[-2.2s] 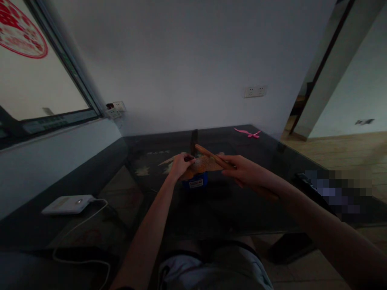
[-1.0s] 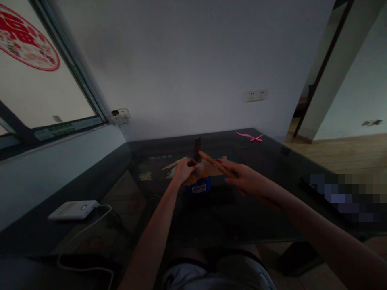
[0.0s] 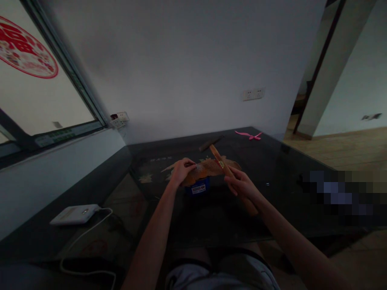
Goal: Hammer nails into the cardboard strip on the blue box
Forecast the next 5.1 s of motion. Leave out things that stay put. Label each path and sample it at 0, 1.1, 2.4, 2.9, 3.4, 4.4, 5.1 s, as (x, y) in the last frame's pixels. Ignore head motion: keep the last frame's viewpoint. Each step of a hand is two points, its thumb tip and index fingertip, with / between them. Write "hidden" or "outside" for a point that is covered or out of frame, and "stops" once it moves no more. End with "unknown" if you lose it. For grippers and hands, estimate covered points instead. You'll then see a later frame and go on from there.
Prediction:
small metal nail: hidden hidden (165, 168) (197, 158) (199, 161) (200, 161) (198, 164)
left hand: (195, 166)/(196, 166) (153, 190)/(155, 188) (167, 168)/(165, 164) (195, 160)/(197, 153) (197, 164)/(202, 157) (196, 164)/(202, 159) (198, 164)/(197, 164)

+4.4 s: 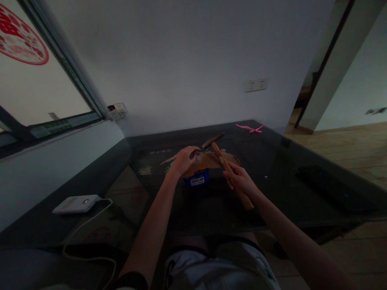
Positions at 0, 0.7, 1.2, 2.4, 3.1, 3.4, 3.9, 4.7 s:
wooden-handled hammer: (226, 164) (225, 164) (226, 159) (220, 159) (220, 161) (221, 158) (222, 161) (233, 157)
left hand: (195, 156)/(201, 151) (197, 157)/(196, 157) (197, 158)/(197, 158) (198, 159)/(198, 158) (199, 159)/(198, 158) (197, 160)/(197, 158) (196, 159)/(196, 158) (165, 167)/(167, 166)
right hand: (223, 173)/(220, 162) (222, 173)/(220, 161) (226, 170)/(219, 155) (225, 172)/(216, 158) (223, 174)/(214, 159) (224, 172)/(215, 157) (226, 174)/(216, 159) (230, 166)/(227, 154)

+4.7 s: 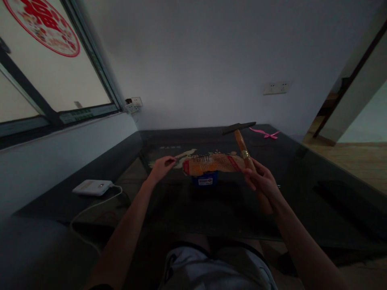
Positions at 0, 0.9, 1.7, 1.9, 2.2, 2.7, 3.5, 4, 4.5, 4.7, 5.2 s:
wooden-handled hammer: (248, 161) (247, 165) (246, 166) (246, 166) (245, 167) (244, 167) (243, 168) (246, 161) (251, 162) (249, 163) (240, 160)
small metal nail: hidden hidden (188, 148) (208, 148) (211, 152) (212, 154) (210, 157) stops
left hand: (176, 164)/(178, 163) (163, 178)/(164, 177) (188, 149)/(187, 145) (206, 150)/(207, 145) (210, 153)/(212, 150) (210, 156)/(213, 153) (210, 157)/(209, 157) stops
right hand: (244, 170)/(241, 158) (245, 172)/(240, 160) (243, 173)/(239, 161) (243, 173)/(239, 161) (242, 174)/(237, 161) (240, 174)/(237, 162) (240, 175)/(236, 163) (245, 173)/(238, 158) (249, 175)/(243, 159) (248, 175)/(240, 159) (241, 171)/(232, 159)

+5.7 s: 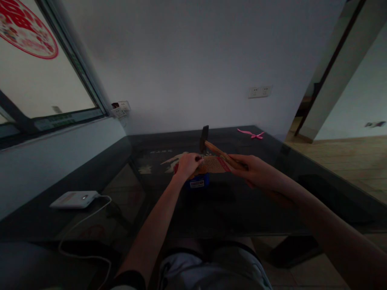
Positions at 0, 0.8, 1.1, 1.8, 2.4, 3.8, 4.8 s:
wooden-handled hammer: (229, 160) (230, 160) (227, 163) (229, 163) (242, 163) (235, 169) (236, 169)
left hand: (202, 160)/(201, 160) (202, 160)/(201, 159) (202, 160)/(200, 159) (202, 161)/(200, 160) (180, 156)/(182, 155) (191, 161)/(191, 161) (191, 161)/(191, 160)
right hand: (231, 172)/(221, 160) (232, 173)/(223, 161) (232, 176)/(221, 163) (232, 176)/(222, 162) (241, 169)/(235, 159) (234, 178)/(231, 168) (234, 178)/(230, 168)

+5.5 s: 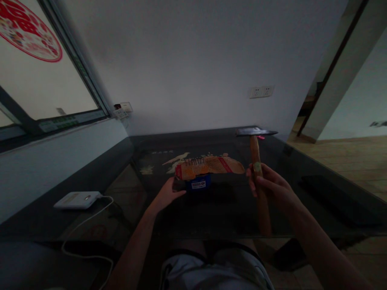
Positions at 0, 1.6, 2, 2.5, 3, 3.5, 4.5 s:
wooden-handled hammer: (258, 171) (257, 186) (246, 175) stops
blue box: (198, 182) (237, 163) stops
brown cardboard strip: (208, 166) (249, 149) stops
left hand: (185, 190)/(181, 177) (223, 167)/(221, 160) (221, 177)/(221, 167) (224, 184)/(225, 172) stops
right hand: (256, 177)/(250, 166) (253, 186)/(250, 183) (243, 177)/(241, 173) stops

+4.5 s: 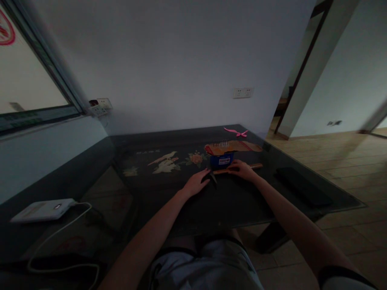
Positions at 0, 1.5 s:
right hand: (229, 172)/(226, 170) (180, 160)/(176, 155)

